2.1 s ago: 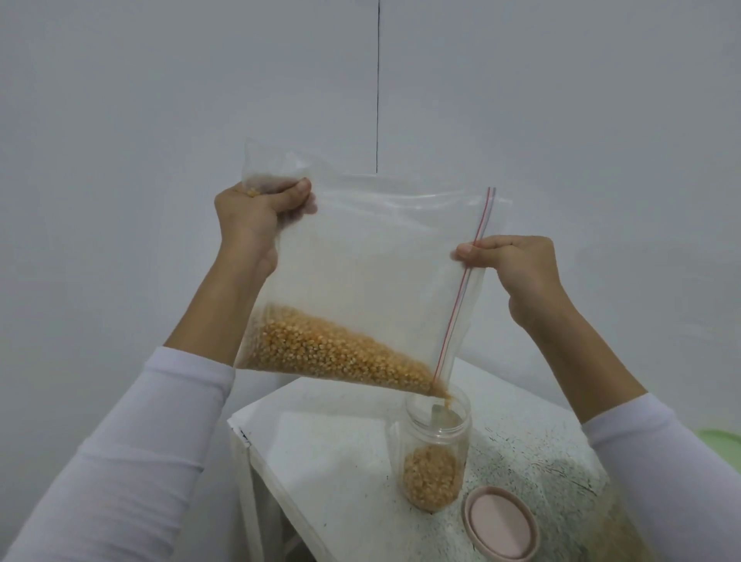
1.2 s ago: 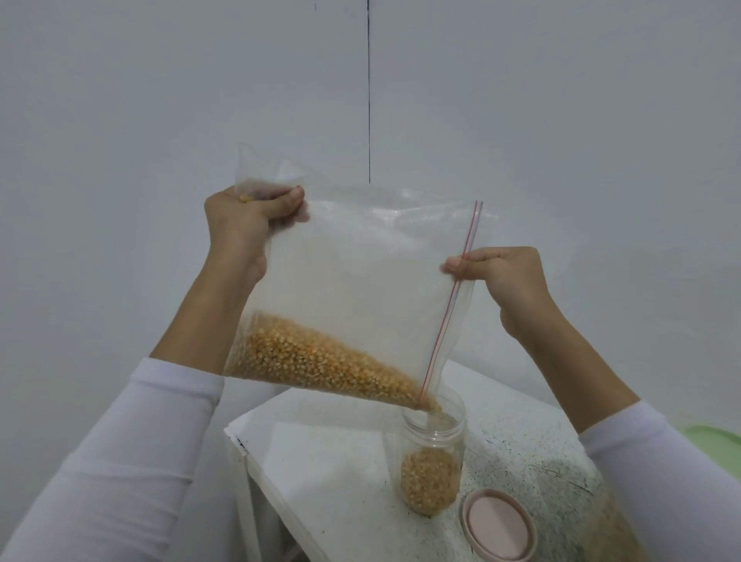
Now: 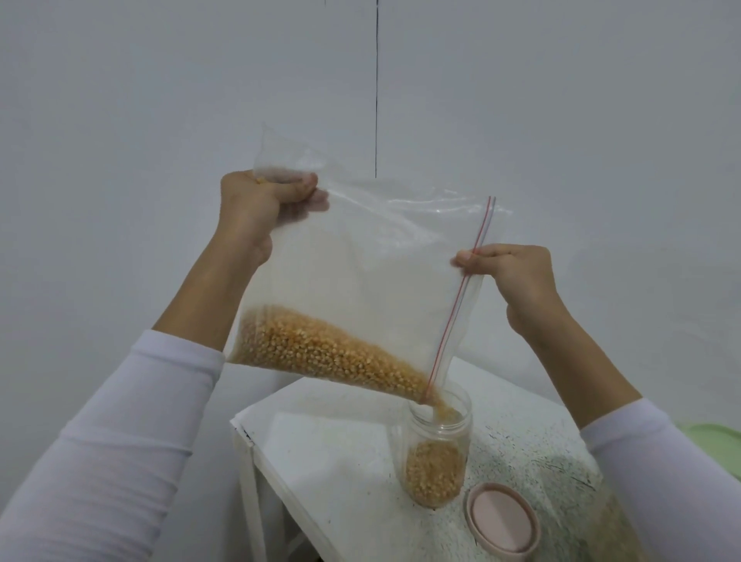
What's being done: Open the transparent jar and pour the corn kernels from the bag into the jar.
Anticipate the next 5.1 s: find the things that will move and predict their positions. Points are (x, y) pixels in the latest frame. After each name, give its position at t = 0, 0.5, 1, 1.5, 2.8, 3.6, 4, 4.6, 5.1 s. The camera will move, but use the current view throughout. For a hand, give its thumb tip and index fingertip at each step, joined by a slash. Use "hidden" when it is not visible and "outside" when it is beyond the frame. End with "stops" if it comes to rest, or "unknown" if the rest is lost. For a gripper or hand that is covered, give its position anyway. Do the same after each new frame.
left hand: (318, 179)/(313, 181) (318, 176)/(320, 184) (319, 181)/(308, 181) (326, 184)/(317, 184) (319, 191)/(308, 191) (320, 193)/(309, 193) (326, 194)/(317, 195) (330, 197)/(320, 198) (334, 193)/(328, 194)

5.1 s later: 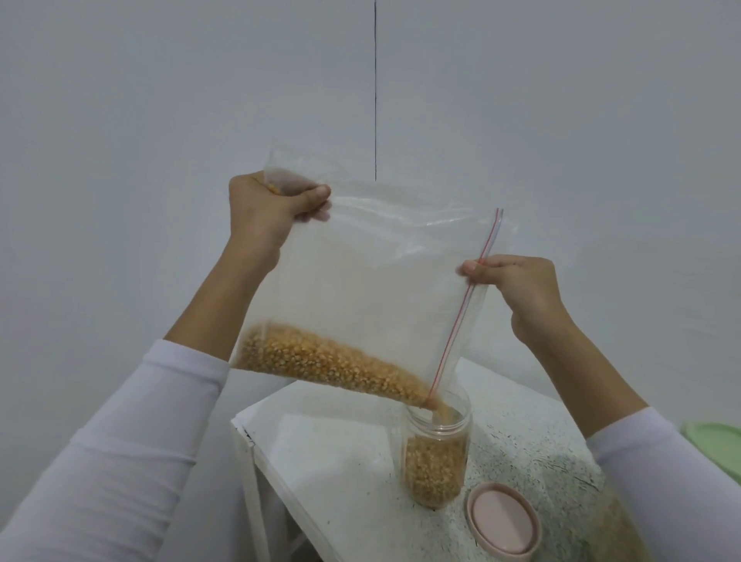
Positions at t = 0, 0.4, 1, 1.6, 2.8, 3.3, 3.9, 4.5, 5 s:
left hand: (328, 191)/(321, 192) (325, 187)/(317, 189) (323, 186)/(314, 188) (336, 188)/(327, 189) (332, 172)/(324, 174) (340, 170)/(332, 172) (351, 173)/(341, 173) (345, 174)/(336, 174) (350, 178)/(340, 178)

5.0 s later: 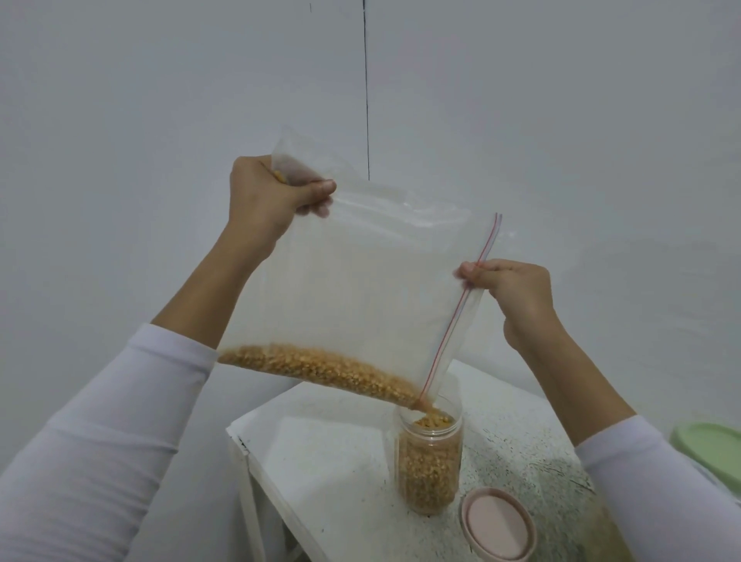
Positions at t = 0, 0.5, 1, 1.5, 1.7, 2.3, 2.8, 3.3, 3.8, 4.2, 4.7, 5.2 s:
clear plastic zip bag: (365, 285) (364, 286) (365, 287) (373, 289) (374, 287) (375, 284) (377, 284) (386, 284) (371, 293) (367, 307) (374, 313) (399, 322)
left hand: (334, 186)/(323, 187) (337, 188)/(326, 189) (340, 186)/(328, 187) (346, 190)/(335, 191) (349, 188)/(337, 188) (354, 180)/(341, 180) (363, 179)/(351, 180) (370, 181)/(358, 182) (355, 196)/(344, 194) (328, 229)/(319, 204) (300, 324)/(301, 296) (339, 358)/(335, 354)
right hand: (453, 266)/(456, 270) (451, 271)/(454, 275) (452, 272)/(454, 272) (459, 272)/(462, 273) (461, 271)/(463, 274) (465, 271)/(465, 273) (467, 276)/(468, 277) (475, 276)/(476, 279) (468, 282)/(466, 285) (457, 287)/(456, 288) (455, 287)/(453, 288) (438, 285)/(434, 287)

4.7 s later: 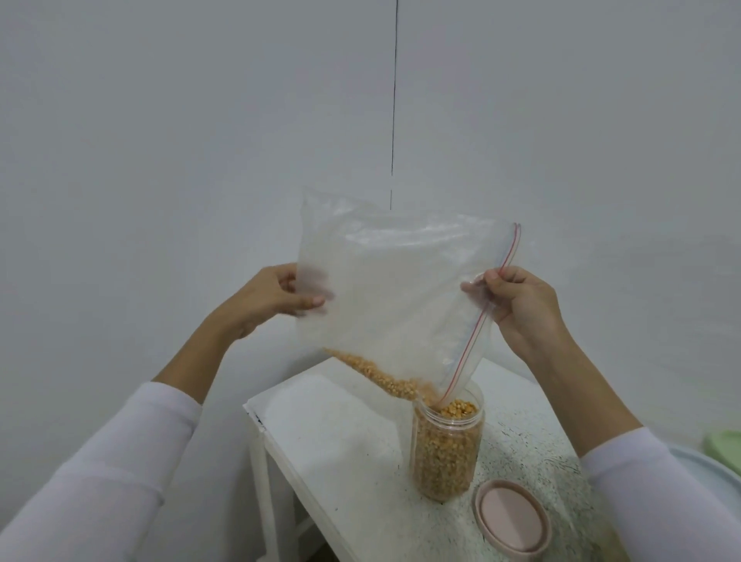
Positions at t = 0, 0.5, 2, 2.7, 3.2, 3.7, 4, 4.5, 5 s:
clear plastic zip bag: (398, 299) (424, 310) (417, 302) (417, 298) (421, 295) (421, 293) (423, 292) (421, 297) (427, 298)
left hand: (324, 306)/(325, 279) (358, 343)/(355, 339) (325, 323)/(339, 312) (311, 304)/(315, 296) (302, 301)/(311, 294) (295, 297)/(315, 296) (294, 291)/(308, 293) (295, 307)/(288, 308) (303, 296)/(310, 297)
right hand: (483, 277)/(483, 278) (466, 274)/(463, 276) (486, 268)/(485, 269) (497, 274)/(496, 271) (506, 278)/(510, 276) (510, 278)/(513, 276) (515, 280)/(514, 277) (511, 284)/(511, 280) (517, 284)/(520, 281)

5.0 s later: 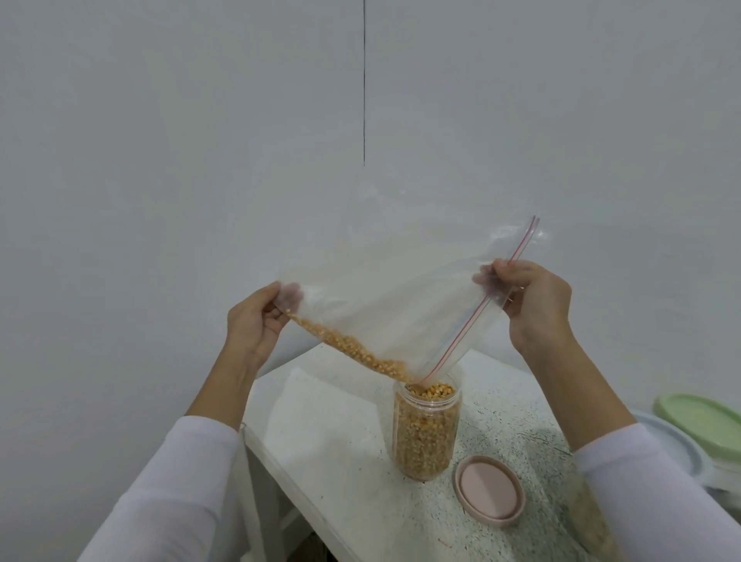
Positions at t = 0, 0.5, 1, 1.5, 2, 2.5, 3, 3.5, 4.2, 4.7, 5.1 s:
clear plastic zip bag: (405, 285) (405, 290) (413, 285) (405, 296) (403, 308) (415, 301) (415, 301) (416, 301) (418, 313) (433, 307) (437, 306)
left hand: (281, 288)/(288, 288) (275, 280)/(277, 277) (270, 282)/(268, 282) (268, 297)/(282, 306) (316, 327)/(323, 325) (315, 293)/(314, 298) (302, 296)/(313, 292) (307, 290)/(316, 288) (339, 328)/(349, 327) (354, 315)/(363, 318) (361, 310)/(368, 314)
right hand: (491, 268)/(493, 265) (491, 268)/(494, 264) (503, 271)/(507, 268) (488, 276)/(492, 273) (478, 274)/(483, 273) (505, 269)/(509, 270) (499, 266)/(504, 267) (501, 263)/(504, 264) (497, 272)/(498, 274) (513, 266)/(515, 266) (519, 268)/(520, 268)

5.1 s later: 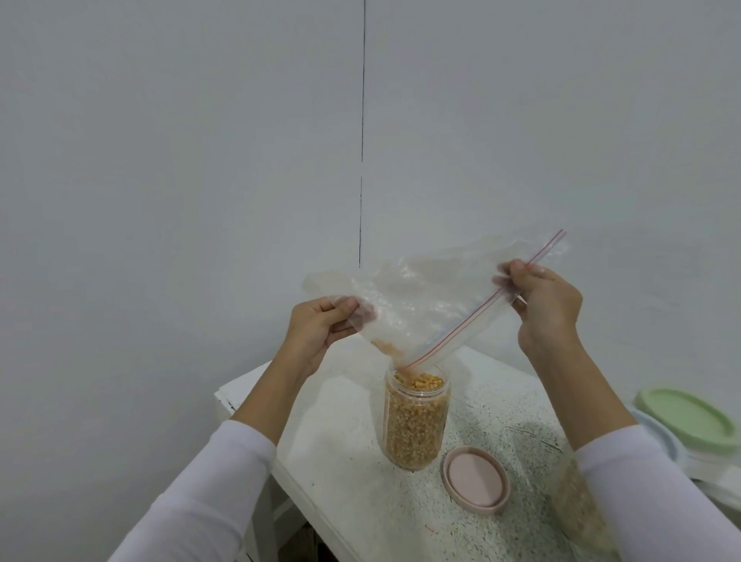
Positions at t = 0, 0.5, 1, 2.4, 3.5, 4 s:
clear plastic zip bag: (428, 299) (432, 303) (434, 303) (450, 303) (456, 302) (465, 301)
left hand: (355, 302)/(362, 306) (354, 300)/(364, 303) (382, 346)/(384, 340) (396, 341)/(393, 335) (391, 332)/(389, 327) (399, 319)/(390, 301)
right hand: (509, 263)/(510, 263) (509, 273)/(509, 271) (507, 272)/(505, 271) (525, 271)/(526, 269) (529, 277)/(525, 276) (546, 274)/(542, 272)

